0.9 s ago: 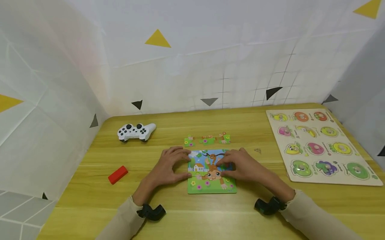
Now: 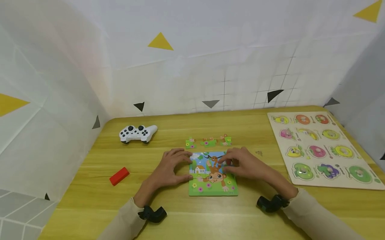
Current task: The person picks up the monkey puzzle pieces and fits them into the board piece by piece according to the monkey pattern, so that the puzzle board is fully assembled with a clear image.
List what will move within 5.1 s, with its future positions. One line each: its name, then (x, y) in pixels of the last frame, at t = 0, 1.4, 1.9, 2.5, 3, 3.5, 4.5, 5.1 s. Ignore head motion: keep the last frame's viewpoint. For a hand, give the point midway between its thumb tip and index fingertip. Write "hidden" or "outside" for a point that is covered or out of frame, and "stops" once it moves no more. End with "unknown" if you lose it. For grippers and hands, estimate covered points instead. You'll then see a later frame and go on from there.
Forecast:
green jigsaw piece with yellow and pink flowers: (191, 143) (191, 143) (191, 143) (191, 143) (191, 143) (192, 142) (201, 159) (201, 176)
right hand: (224, 168) (203, 144) (197, 142) (195, 142) (196, 142) (196, 141) (207, 154) (206, 175)

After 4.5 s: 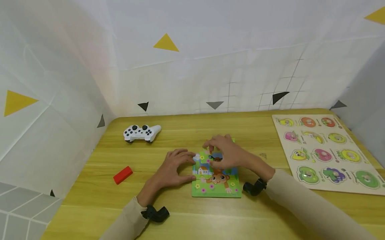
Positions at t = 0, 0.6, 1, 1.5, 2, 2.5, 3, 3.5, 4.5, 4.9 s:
green jigsaw piece with yellow and pink flowers: (205, 159) (204, 176) (202, 184) stops
right hand: (211, 155) (210, 176) (208, 183) (209, 188) (207, 189) (206, 192) (206, 191) (206, 191) (219, 145) (217, 142)

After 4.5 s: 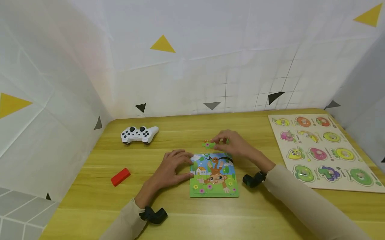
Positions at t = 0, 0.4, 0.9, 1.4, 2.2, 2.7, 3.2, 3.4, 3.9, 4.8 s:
green jigsaw piece with monkey chin and pink flower: (209, 144) (209, 144) (209, 143) (209, 143) (208, 143) (208, 142) (208, 142) (210, 140) (213, 144) (213, 166)
right hand: (216, 146) (214, 142) (212, 143) (212, 143) (212, 143) (212, 144) (213, 140) (214, 139) (217, 140) (219, 163)

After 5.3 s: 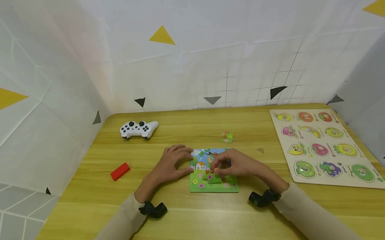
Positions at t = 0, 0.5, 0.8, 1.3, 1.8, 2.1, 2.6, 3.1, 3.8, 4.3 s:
right hand: (218, 173) (218, 178) (216, 178) (214, 183) (214, 183) (216, 176) (228, 151) (234, 141) stops

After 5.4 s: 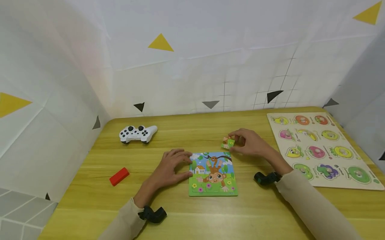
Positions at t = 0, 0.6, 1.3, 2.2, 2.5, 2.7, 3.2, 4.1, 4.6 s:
green jigsaw piece with monkey arm and yellow flower: (228, 143) (223, 160) (225, 178) (227, 183) stops
right hand: (233, 143) (228, 159) (230, 178) (228, 185) (228, 187) (228, 187) (228, 186) stops

